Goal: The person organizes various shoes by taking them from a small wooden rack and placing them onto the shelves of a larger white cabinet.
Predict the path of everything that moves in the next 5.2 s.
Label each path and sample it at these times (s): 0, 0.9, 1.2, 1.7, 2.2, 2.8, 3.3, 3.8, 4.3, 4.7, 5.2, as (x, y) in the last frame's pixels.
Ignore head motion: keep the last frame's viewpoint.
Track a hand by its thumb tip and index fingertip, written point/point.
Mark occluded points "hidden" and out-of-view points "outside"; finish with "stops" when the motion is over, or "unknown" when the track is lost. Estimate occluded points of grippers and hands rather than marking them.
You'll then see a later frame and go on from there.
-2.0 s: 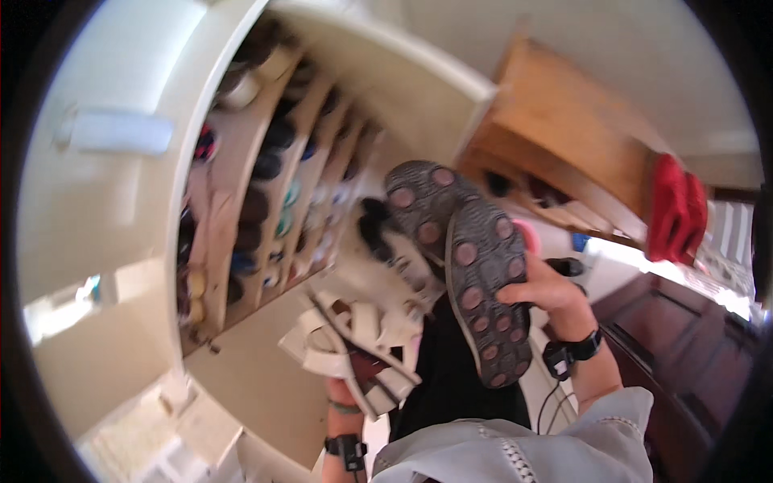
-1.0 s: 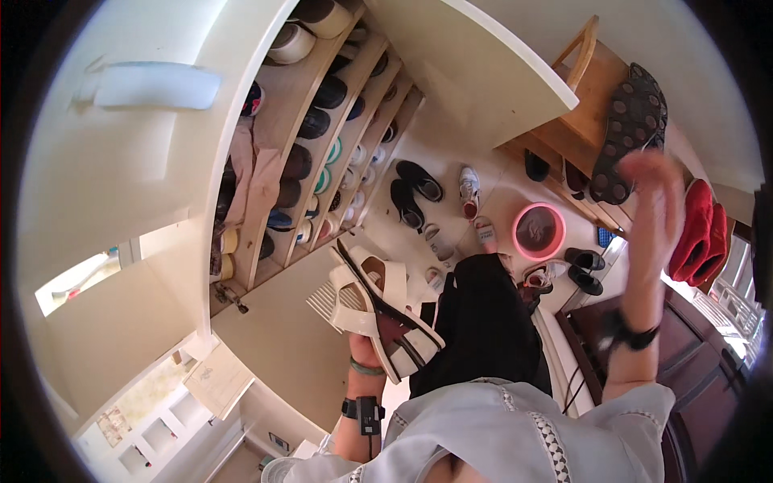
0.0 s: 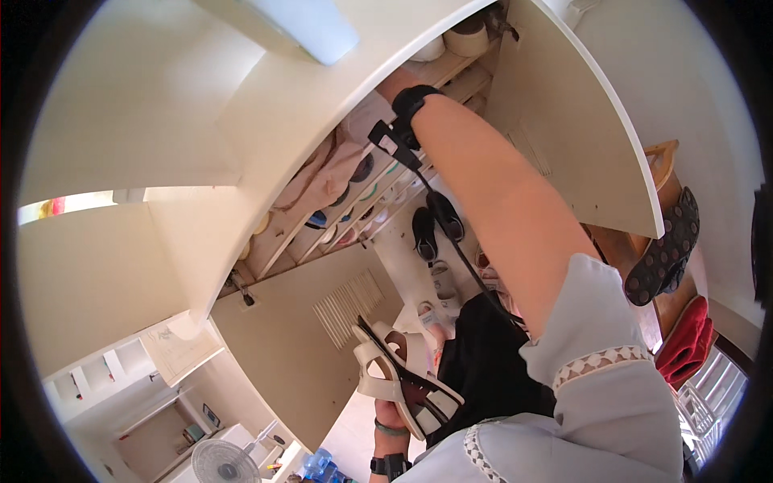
white heeled slide sandal: (414, 365) (424, 360) (430, 356) (437, 346) (421, 351) (413, 360) (421, 347) (430, 322) (440, 320) (446, 288) (461, 203)
white heeled slide sandal: (386, 386) (384, 371) (389, 369) (402, 357) (388, 366) (380, 370) (384, 358) (394, 337) (399, 335) (388, 307) (354, 300)
dark slipper with red hearts: hidden (382, 130) (426, 200) (465, 231) (504, 208) stops
dark slipper with red hearts: hidden hidden (356, 63) (356, 63) (356, 63) (367, 81) (378, 99) (495, 269) (549, 263) stops
left hand: (386, 382)/(401, 361) (380, 370)/(401, 361) (388, 363)/(407, 349) (403, 355)/(421, 344) (387, 357)/(405, 344) (378, 369)/(398, 358) (373, 363)/(396, 361) (392, 333)/(412, 325) (400, 328)/(423, 329) (387, 300)/(410, 305) (347, 288)/(372, 263)
right hand: (343, 64)/(350, 46) (419, 135)/(417, 123) (476, 223)/(467, 205) (492, 244)/(494, 228) (419, 149)/(422, 122) (352, 55)/(359, 37) (401, 105)/(420, 94) (514, 285)/(517, 282) (492, 308)/(481, 298) (459, 349)/(456, 300) (471, 277)/(479, 221)

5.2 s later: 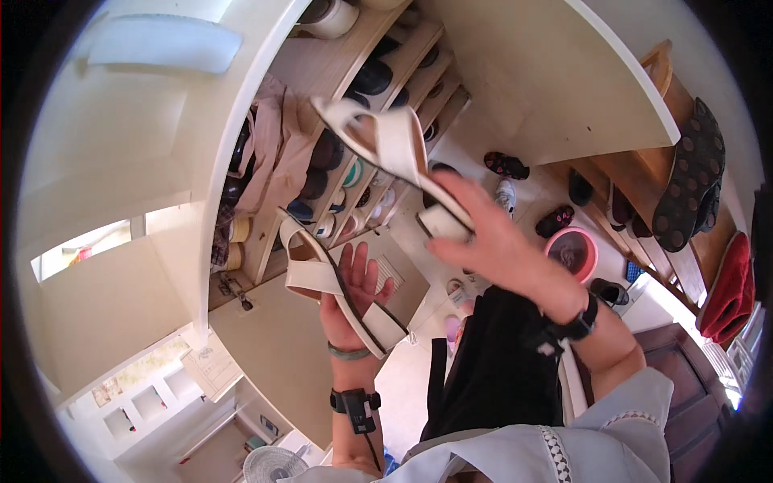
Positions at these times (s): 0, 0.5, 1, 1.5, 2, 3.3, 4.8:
white heeled slide sandal: (393, 157) (292, 62) (286, 59) (301, 60) stops
white heeled slide sandal: (332, 287) (365, 296) (367, 282) (400, 203) (464, 245) (402, 156) (287, 109)
left hand: (322, 276)/(346, 247) (351, 305)/(368, 284) (357, 306)/(367, 278) (389, 256)/(371, 213) (394, 249)/(419, 227) (295, 161)/(275, 129) (302, 159)/(282, 114)
right hand: (440, 242)/(438, 176) (338, 94)/(313, 63) (309, 88)/(301, 62) (477, 152)/(446, 168) (541, 290)/(490, 229) (449, 193)/(432, 186) (308, 124)/(319, 128)

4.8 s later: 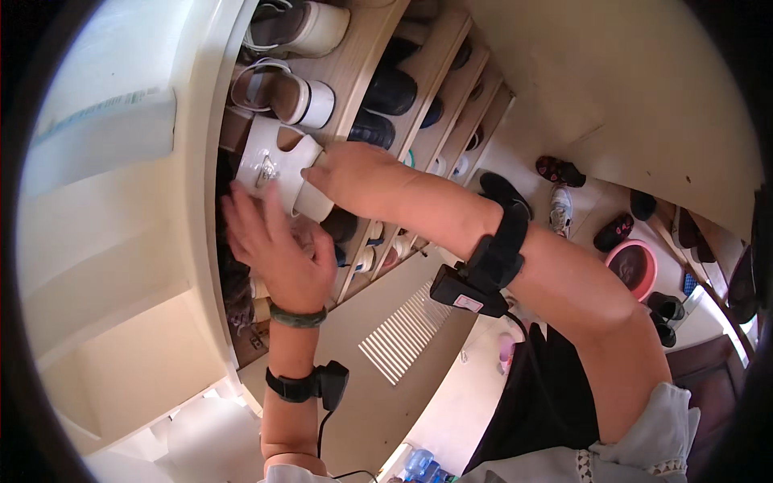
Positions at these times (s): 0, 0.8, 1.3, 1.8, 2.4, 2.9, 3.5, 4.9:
white heeled slide sandal: (281, 93) (272, 73) (268, 78) (267, 70) (288, 69) stops
white heeled slide sandal: (278, 167) (286, 146) (279, 122) (268, 127) (270, 118) (266, 121) (250, 122) (250, 122)
beige strappy sandal: hidden hidden hidden hidden outside outside (515, 184) (508, 24)
left hand: (312, 222)/(271, 177) (338, 165)/(279, 147) (336, 130)/(275, 119) (318, 140)/(272, 129) (317, 150)/(285, 132) (317, 149)/(287, 130) (418, 231)/(365, 192) (323, 37)/(290, 29)
right hand: (313, 175)/(330, 173) (306, 87)/(307, 61) (304, 101)/(300, 78) (306, 81)/(300, 63) outside (394, 29)/outside (513, 267)/(552, 224) (530, 98)/(516, 72)

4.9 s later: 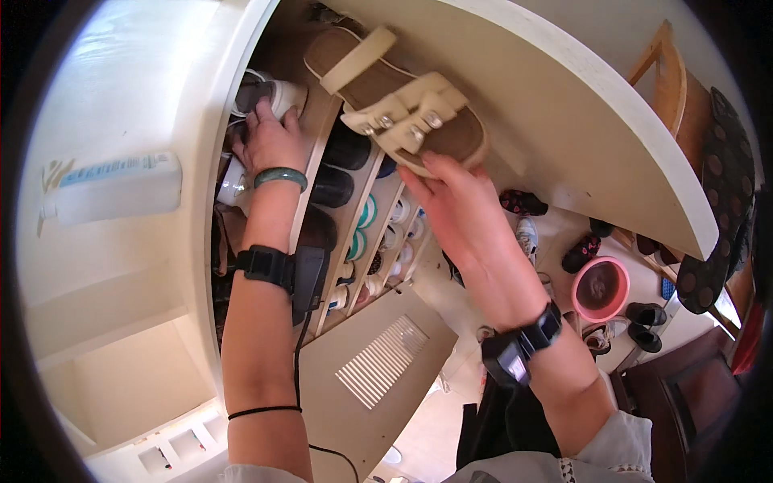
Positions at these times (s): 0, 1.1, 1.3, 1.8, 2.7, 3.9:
white heeled slide sandal: (234, 184) (234, 184) (234, 184) (253, 180) (259, 177) (268, 184)
beige strappy sandal: (399, 106) (291, 53) (306, 69) (303, 55) stops
left hand: (291, 108)/(266, 100) (289, 97)/(267, 92) (297, 97)/(271, 89) (300, 201)/(256, 176) (289, 208)/(269, 196) (278, 468)/(241, 458)
right hand: (432, 154)/(427, 132) (321, 53)/(341, 42) (323, 53)/(342, 47) (458, 292)/(456, 285) (505, 291)/(503, 290) (587, 310)/(583, 312)

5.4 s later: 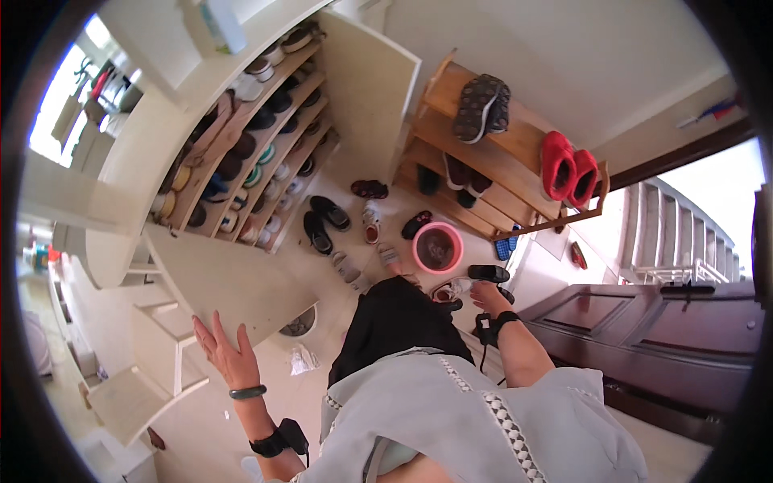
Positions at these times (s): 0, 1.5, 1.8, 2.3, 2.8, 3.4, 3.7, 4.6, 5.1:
navy sneaker with dotted sole: (475, 109) (475, 109) (483, 100) (433, 90) (382, 124) (387, 149) (379, 158) (320, 209) (322, 213)
navy sneaker with dotted sole: (499, 114) (499, 114) (499, 114) (499, 114) (491, 109) (446, 141) (395, 152) (348, 199) (350, 219)
left hand: (238, 330)/(211, 313) (231, 330)/(213, 323) (278, 256)/(259, 236) (428, 142)/(422, 127) (379, 162)/(371, 155) (393, 178)/(386, 182) (395, 175)/(391, 185) (348, 214)/(351, 217) (342, 229)/(339, 224)
right hand: (473, 283)/(472, 283) (484, 134)/(477, 138) (478, 137)/(475, 134) (481, 147)/(466, 135) (492, 113)/(491, 115) (467, 157)/(458, 141) (410, 170)/(405, 156) (384, 199)/(382, 173) (353, 231)/(352, 228)

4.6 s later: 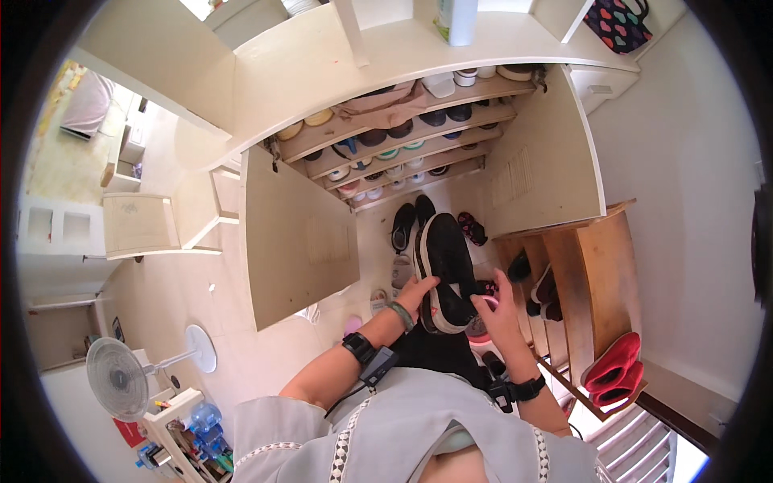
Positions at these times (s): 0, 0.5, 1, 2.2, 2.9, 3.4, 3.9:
navy sneaker with dotted sole: (420, 268) (417, 259) (439, 228) (431, 208) (445, 212) (461, 214) (458, 207)
navy sneaker with dotted sole: (448, 268) (437, 265) (454, 235) (423, 209) (438, 212) (473, 214) (472, 207)
left hand: (438, 278)/(438, 276) (423, 271)/(424, 259) (446, 233)/(445, 220) (413, 195)/(416, 193) (412, 192)/(411, 188) (455, 168)/(461, 154) (463, 157)/(461, 142)
right hand: (474, 299)/(491, 273) (430, 282)/(432, 274) (451, 250)/(449, 245) (431, 228)/(434, 217) (442, 234)/(442, 223) (472, 234)/(465, 226) (470, 235)/(469, 225)

